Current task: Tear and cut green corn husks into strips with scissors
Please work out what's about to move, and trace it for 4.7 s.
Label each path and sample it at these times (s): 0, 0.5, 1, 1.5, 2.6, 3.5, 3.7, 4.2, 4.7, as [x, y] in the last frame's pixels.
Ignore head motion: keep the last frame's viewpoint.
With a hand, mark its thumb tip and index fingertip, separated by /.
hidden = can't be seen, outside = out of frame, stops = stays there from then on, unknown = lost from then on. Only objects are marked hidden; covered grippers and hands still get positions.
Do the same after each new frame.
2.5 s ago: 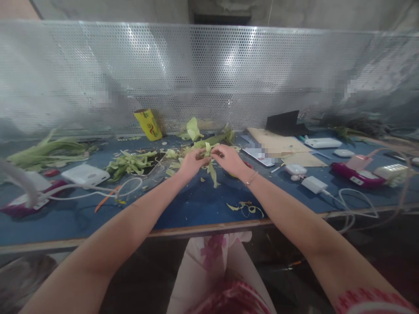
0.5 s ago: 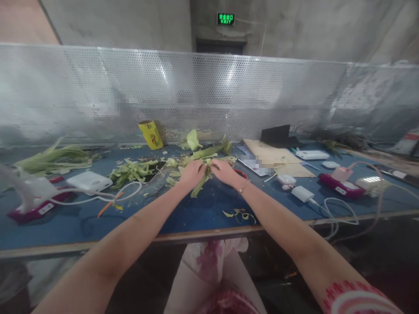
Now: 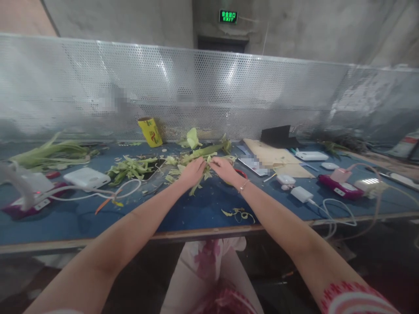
left hand: [204, 163]/[203, 168] [202, 164]/[199, 168] [205, 164]/[201, 165] [212, 167]/[207, 164] [208, 170]/[206, 163] [206, 174]/[207, 163] [209, 172]/[206, 164] [208, 172]/[205, 163] [209, 165]/[207, 167]

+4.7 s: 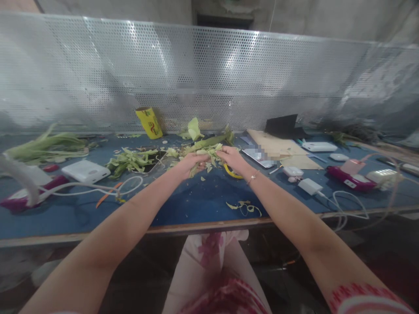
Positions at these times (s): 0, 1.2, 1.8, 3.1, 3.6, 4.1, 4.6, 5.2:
green corn husk piece with dangling strips: [209, 156] [208, 161] [207, 164] stops
left hand: [212, 157]/[209, 159] [207, 156]/[206, 155] [211, 160]/[212, 162] [209, 163]/[212, 162] stops
right hand: [214, 151]/[221, 157] [214, 156]/[217, 160] [210, 161]/[215, 164] [213, 156]/[212, 159] [212, 160]/[210, 163] stops

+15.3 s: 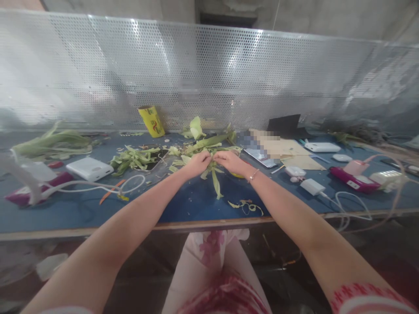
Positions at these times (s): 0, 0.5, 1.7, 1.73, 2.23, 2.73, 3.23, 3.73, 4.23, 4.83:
green corn husk piece with dangling strips: [213, 165] [213, 162] [210, 155] [210, 155] [210, 154] [209, 154] [209, 154] [209, 153] [204, 147] [197, 146]
left hand: [209, 158]/[207, 163] [209, 154]/[206, 159] [215, 158]/[207, 157] [215, 158]/[206, 157] [214, 157]/[207, 159] [214, 158]/[208, 159] [215, 160]/[208, 161] [212, 157]/[208, 159] [206, 151]/[201, 150] [195, 148]/[194, 147]
right hand: [215, 160]/[215, 164] [217, 157]/[216, 159] [214, 157]/[216, 157] [214, 157]/[216, 157] [214, 160]/[215, 158] [216, 156]/[215, 156] [215, 150]/[217, 155] [217, 147]/[222, 152] [226, 146]/[226, 151] [231, 168]/[233, 165]

